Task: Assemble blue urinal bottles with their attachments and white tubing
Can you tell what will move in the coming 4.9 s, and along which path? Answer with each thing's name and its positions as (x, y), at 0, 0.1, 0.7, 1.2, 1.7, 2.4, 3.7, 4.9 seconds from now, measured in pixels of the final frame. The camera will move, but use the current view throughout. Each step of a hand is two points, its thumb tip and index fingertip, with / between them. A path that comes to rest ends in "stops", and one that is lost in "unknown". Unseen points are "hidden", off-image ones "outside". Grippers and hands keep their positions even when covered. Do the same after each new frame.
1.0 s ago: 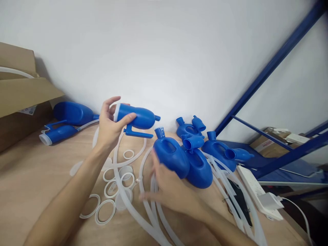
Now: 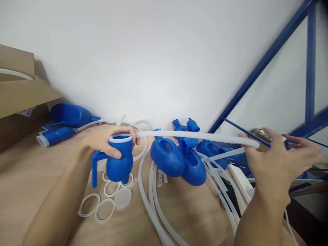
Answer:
blue cup attachment with handle: (119, 159) (113, 159) (106, 168) (147, 139) (152, 129) (152, 133) (164, 146) (159, 136)
long white corrugated tube: (192, 135) (195, 138) (180, 165) (166, 188) (172, 193) (172, 191) (169, 187) (167, 188)
left hand: (122, 160)/(133, 144) (111, 158)/(126, 143) (100, 172)/(125, 159) (145, 136)/(146, 128) (143, 124)/(138, 117) (146, 124)/(139, 120) (156, 128)/(153, 140) (150, 122)/(150, 127)
right hand: (244, 135)/(260, 129) (241, 137)/(268, 133) (216, 135)/(218, 134) (214, 142)/(215, 130) (201, 142)/(192, 135) (197, 140)/(188, 133) (180, 142)/(181, 153) (184, 142)/(184, 135)

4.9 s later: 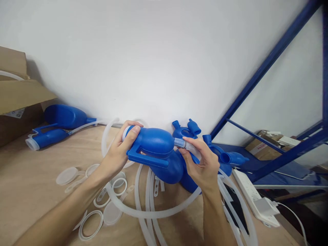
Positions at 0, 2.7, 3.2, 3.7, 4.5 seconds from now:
blue cup attachment with handle: (151, 141) (171, 143) (166, 140) (159, 146) (173, 161)
long white corrugated tube: (151, 215) (161, 213) (161, 218) (160, 211) (163, 236)
translucent round lid with strap: (93, 171) hidden (139, 134) hidden hidden
right hand: (181, 148)/(180, 140) (183, 148)/(185, 139) (176, 149)/(180, 143) (161, 159)/(164, 133) (167, 171)/(166, 147)

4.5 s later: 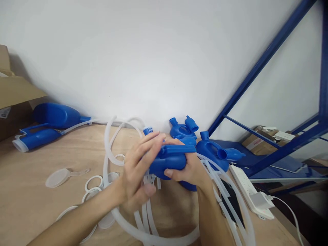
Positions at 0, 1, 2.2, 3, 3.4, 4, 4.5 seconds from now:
blue cup attachment with handle: (168, 159) (161, 154) (165, 168) (165, 168) (167, 168) (153, 134) (149, 137)
long white corrugated tube: (156, 240) (116, 231) (121, 243) (113, 243) (114, 244) (141, 219) (144, 197)
translucent round lid with strap: hidden (144, 153) (153, 181) hidden hidden (130, 136) hidden
right hand: (162, 170)/(161, 145) (161, 154)/(156, 144) (168, 146)/(164, 152) (168, 148)/(164, 150) (170, 148)/(167, 152) (179, 144)/(183, 125) (169, 150)/(171, 143)

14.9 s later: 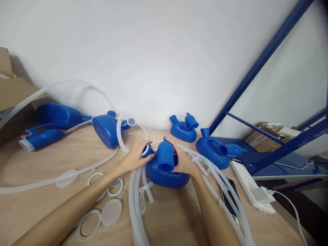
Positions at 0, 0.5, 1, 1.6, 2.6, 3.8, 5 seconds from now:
blue urinal bottle: (168, 172) (171, 170) (172, 169) (172, 171) (173, 176) stops
blue cup attachment with handle: (166, 156) (167, 156) (166, 156) (162, 156) (132, 194) (166, 159) (175, 162)
medium white ring: (115, 187) (115, 187) (115, 187) (115, 187) hidden (144, 154) (157, 161)
left hand: (154, 154)/(153, 143) (153, 154)/(152, 144) (153, 153)/(155, 144) (153, 158)/(156, 141) (123, 183)/(122, 184) (137, 141)/(155, 133) (168, 171)/(171, 136)
right hand: (164, 170)/(165, 137) (165, 170)/(165, 137) (165, 169)/(166, 137) (163, 168)/(165, 138) (124, 229)/(123, 177) (172, 174)/(163, 149) (181, 169)/(167, 147)

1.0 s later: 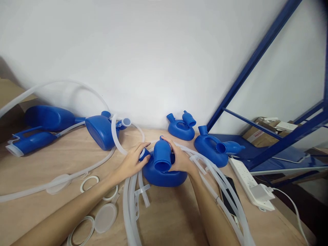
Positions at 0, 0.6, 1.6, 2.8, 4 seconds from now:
blue urinal bottle: (165, 172) (165, 174) (164, 180) stops
blue cup attachment with handle: (162, 156) (158, 156) (126, 198) (159, 161) (169, 162)
medium white ring: (110, 191) (110, 191) hidden (135, 156) (148, 163)
left hand: (149, 154)/(151, 144) (149, 158)/(151, 140) (119, 186)/(118, 187) (126, 142)/(147, 133) (161, 173)/(164, 136)
right hand: (161, 169)/(161, 136) (159, 168)/(161, 137) (117, 236)/(117, 180) (165, 177)/(157, 149) (175, 170)/(161, 147)

